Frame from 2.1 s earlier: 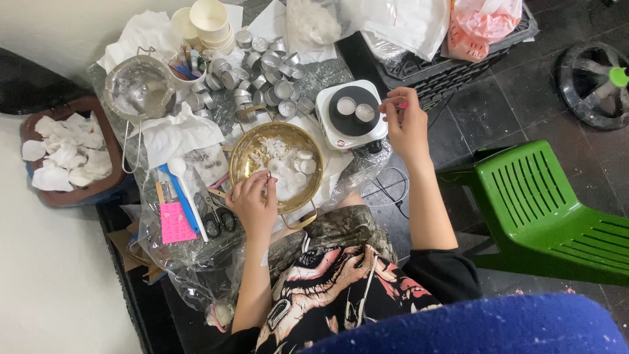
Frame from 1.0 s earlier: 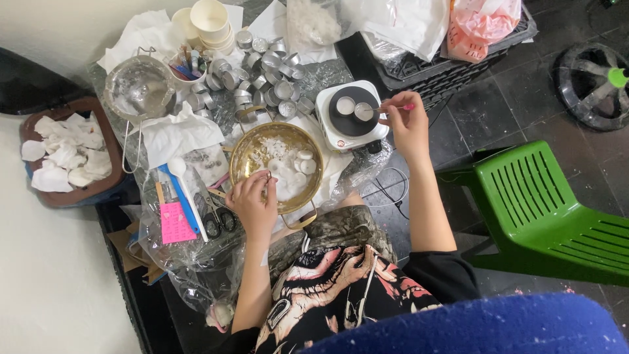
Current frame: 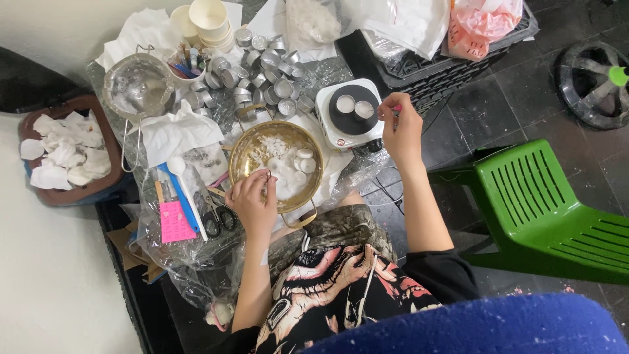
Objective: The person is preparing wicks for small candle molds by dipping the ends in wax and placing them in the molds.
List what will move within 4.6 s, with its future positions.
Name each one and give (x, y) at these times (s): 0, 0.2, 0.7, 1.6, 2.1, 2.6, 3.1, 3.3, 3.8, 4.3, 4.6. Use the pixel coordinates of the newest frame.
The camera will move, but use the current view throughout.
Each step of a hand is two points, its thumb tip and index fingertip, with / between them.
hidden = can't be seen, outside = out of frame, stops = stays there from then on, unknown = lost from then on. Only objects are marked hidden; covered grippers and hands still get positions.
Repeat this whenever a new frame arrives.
thin metal pick with pink handle: (391, 109) (395, 109) (394, 110) (389, 106) (396, 108) (385, 108) (389, 105) (397, 106) (383, 106) (387, 105) (376, 101)
right hand: (385, 106)/(386, 102) (388, 105)/(391, 100) (389, 106)/(391, 102) (382, 103)/(383, 99) (391, 106)/(392, 98) (381, 105)/(383, 100) (387, 100)/(391, 91) (392, 102)/(393, 94) (381, 104)/(379, 101) (387, 99)/(390, 88) (374, 99)/(377, 89)

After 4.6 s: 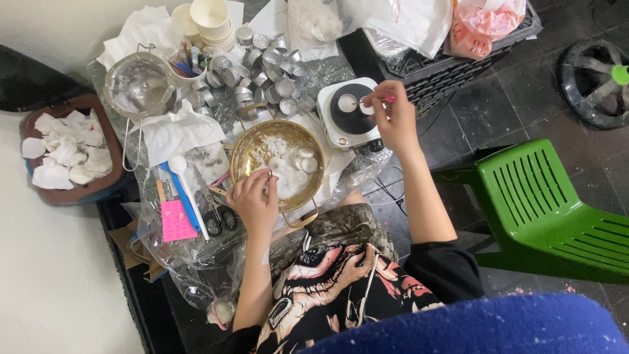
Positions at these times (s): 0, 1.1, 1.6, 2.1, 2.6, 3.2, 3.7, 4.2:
thin metal pick with pink handle: (377, 100) (364, 103) (365, 105) (366, 104) (370, 106) (366, 102) stops
right hand: (375, 98)/(378, 88) (361, 102)/(361, 92) stops

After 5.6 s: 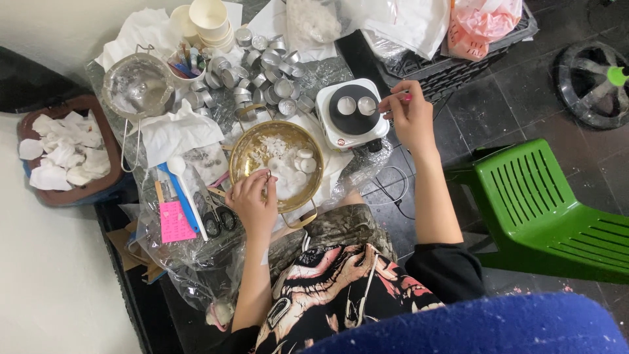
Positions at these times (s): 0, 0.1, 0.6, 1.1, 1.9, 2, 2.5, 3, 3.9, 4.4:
right hand: (393, 97)/(394, 91) (393, 96)/(394, 92) (388, 101)/(387, 98) (385, 94)/(391, 87) (393, 93)/(386, 80) (390, 95)/(385, 83) (389, 99)/(392, 92) (389, 97)/(398, 98) (404, 100)/(403, 91) (402, 100)/(398, 94)

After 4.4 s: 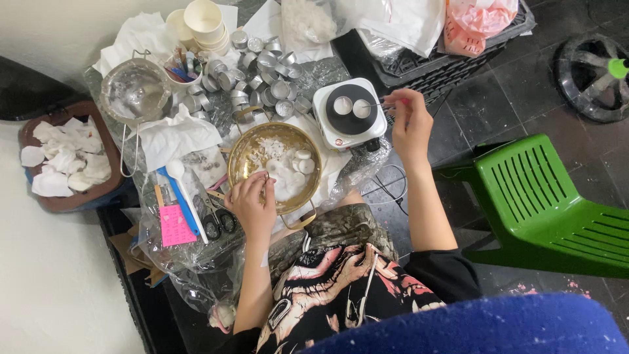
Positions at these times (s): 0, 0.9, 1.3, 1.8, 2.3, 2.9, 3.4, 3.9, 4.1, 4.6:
thin metal pick with pink handle: (387, 103) (391, 105) (385, 106) (389, 104) (386, 107) (388, 105) (359, 106) (368, 102) stops
right hand: (400, 99)/(395, 93) (397, 99)/(395, 95) (387, 102)/(386, 98) (400, 98)/(397, 94) (396, 101)/(391, 100) (398, 99)/(394, 96) (364, 104)/(359, 100) (373, 98)/(369, 95) stops

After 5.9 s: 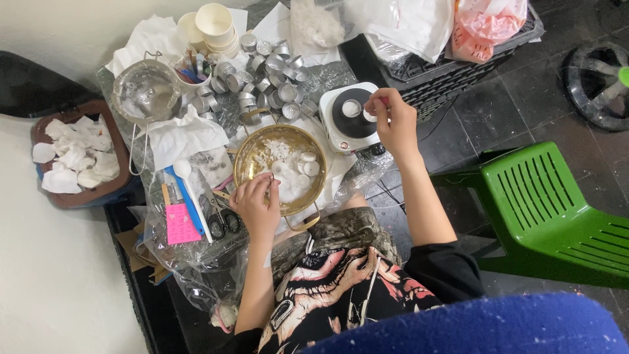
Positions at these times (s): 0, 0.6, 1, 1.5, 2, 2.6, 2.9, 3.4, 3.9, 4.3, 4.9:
thin metal pick with pink handle: (374, 103) (395, 105) (397, 106) (397, 107) (400, 107) (391, 112) (398, 107) (391, 111) (398, 114) (396, 114) (400, 106)
right hand: (377, 98)/(374, 97) (400, 99)/(397, 97) (404, 101)/(398, 99) (403, 102)/(397, 100) (408, 102)/(402, 100) (398, 107)/(392, 105) (406, 102)/(402, 99) (400, 107)/(394, 104) (407, 106)/(402, 105) (401, 109)/(396, 108) (408, 101)/(403, 99)

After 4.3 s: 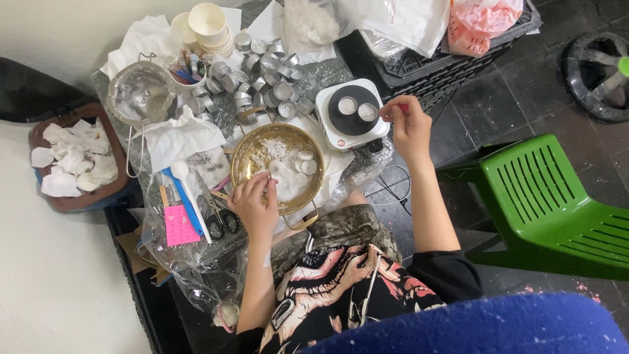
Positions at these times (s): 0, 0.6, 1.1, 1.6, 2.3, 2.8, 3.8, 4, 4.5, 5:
right hand: (396, 105)/(391, 104) (403, 97)/(398, 95) (394, 102)/(389, 100) (409, 101)/(404, 98) (401, 101)/(397, 99) (395, 102)/(393, 102) stops

